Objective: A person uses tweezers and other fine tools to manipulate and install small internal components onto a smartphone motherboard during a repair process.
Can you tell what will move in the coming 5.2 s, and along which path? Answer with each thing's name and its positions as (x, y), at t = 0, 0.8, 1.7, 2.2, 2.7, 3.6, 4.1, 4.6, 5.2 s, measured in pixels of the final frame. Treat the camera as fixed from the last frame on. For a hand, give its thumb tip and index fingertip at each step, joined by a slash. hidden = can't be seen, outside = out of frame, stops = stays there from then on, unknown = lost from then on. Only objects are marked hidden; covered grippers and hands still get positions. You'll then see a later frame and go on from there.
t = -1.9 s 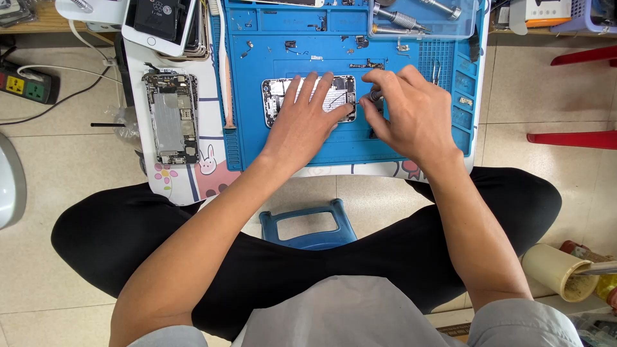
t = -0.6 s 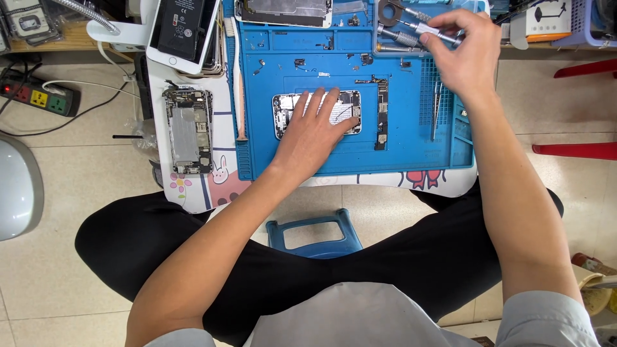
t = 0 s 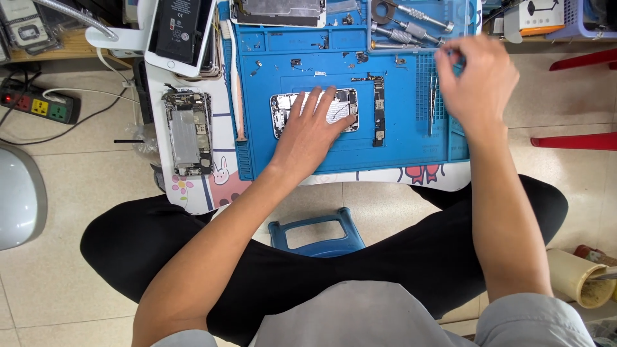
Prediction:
curved metal tweezers: (432, 104) (426, 119) (388, 115) stops
right hand: (443, 48)/(445, 52) (410, 103)/(428, 89) (371, 116)/(368, 114) stops

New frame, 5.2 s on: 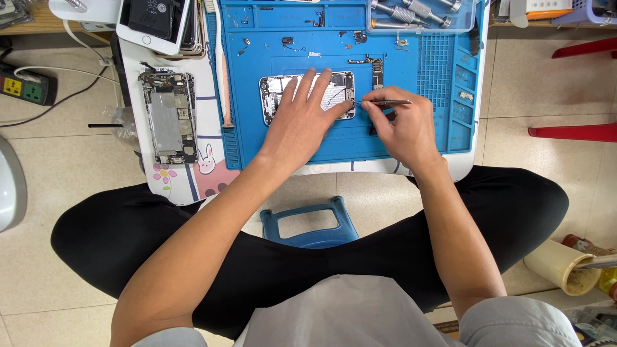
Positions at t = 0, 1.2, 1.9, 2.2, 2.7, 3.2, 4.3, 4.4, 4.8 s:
curved metal tweezers: (384, 102) (385, 101) (386, 101) (386, 101) (401, 93) (448, 42) (434, 37) (434, 37) (446, 41)
left hand: (329, 117)/(343, 107) (328, 118)/(343, 107) (327, 118)/(344, 107) (328, 117)/(344, 106) (327, 117)/(344, 106) (315, 118)/(350, 100) stops
right hand: (366, 101)/(364, 99) (367, 102)/(364, 98) (368, 101)/(365, 99) (367, 102)/(365, 98) (374, 93)/(372, 93) (423, 35)/(430, 39) (420, 31)/(413, 33) (420, 31)/(412, 33) (431, 35)/(427, 35)

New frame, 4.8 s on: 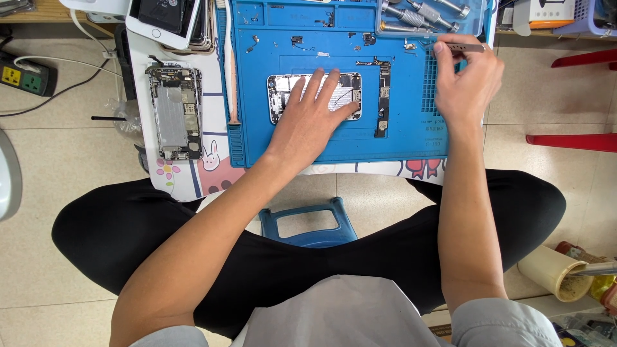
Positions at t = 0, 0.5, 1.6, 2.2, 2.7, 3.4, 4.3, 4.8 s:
curved metal tweezers: (455, 46) (385, 132) (364, 138) (364, 138) (448, 94) (434, 87) (407, 107) (394, 142)
right hand: (440, 40)/(436, 39) (367, 132)/(363, 130) (354, 139)/(347, 137) (353, 140)/(347, 138) (428, 85)/(426, 82) (437, 99)/(431, 83) (407, 106)/(424, 75) (369, 141)/(373, 133)

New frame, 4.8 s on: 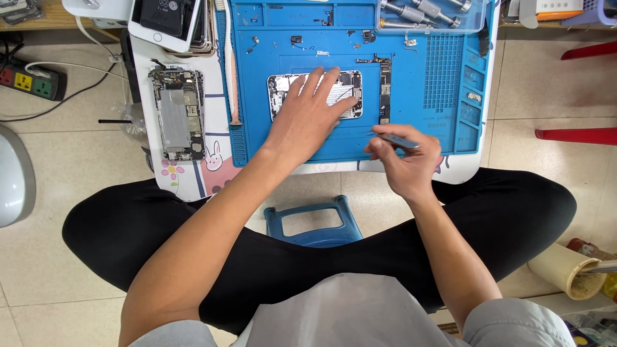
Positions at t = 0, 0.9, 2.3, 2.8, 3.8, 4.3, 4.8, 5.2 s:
curved metal tweezers: (394, 140) (367, 142) (377, 144) (378, 139) (374, 146) (381, 143) (475, 95) (448, 97)
right hand: (369, 139)/(373, 131) (346, 138)/(345, 138) (355, 139)/(355, 141) (356, 135)/(356, 137) (354, 142)/(353, 146) (355, 140)/(357, 142) (458, 82)/(463, 79) (443, 94)/(445, 75)

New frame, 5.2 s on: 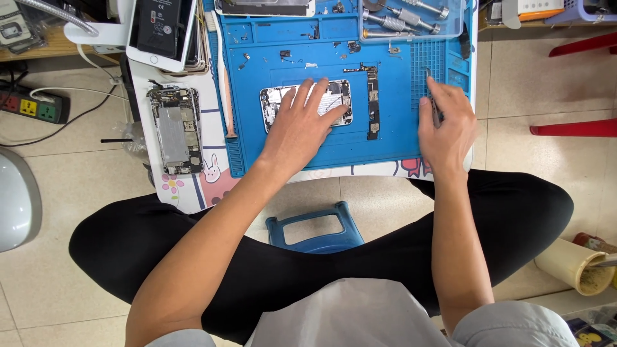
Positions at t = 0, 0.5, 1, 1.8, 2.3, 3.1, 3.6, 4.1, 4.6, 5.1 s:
silver precision screwdriver: (411, 18) (411, 18) (411, 18) (418, 10) (392, 86) (370, 86) (369, 87) (367, 89) (356, 91) (354, 93)
curved metal tweezers: (433, 100) (427, 102) (421, 89) stops
right hand: (428, 97)/(429, 79) (426, 109)/(419, 90) (428, 39)/(428, 33) (418, 19)/(428, 2) (375, 91)/(379, 84) (358, 89)/(363, 85) (354, 90)/(360, 84) (352, 94)/(357, 83) (361, 78)/(363, 80) (361, 79)/(357, 72)

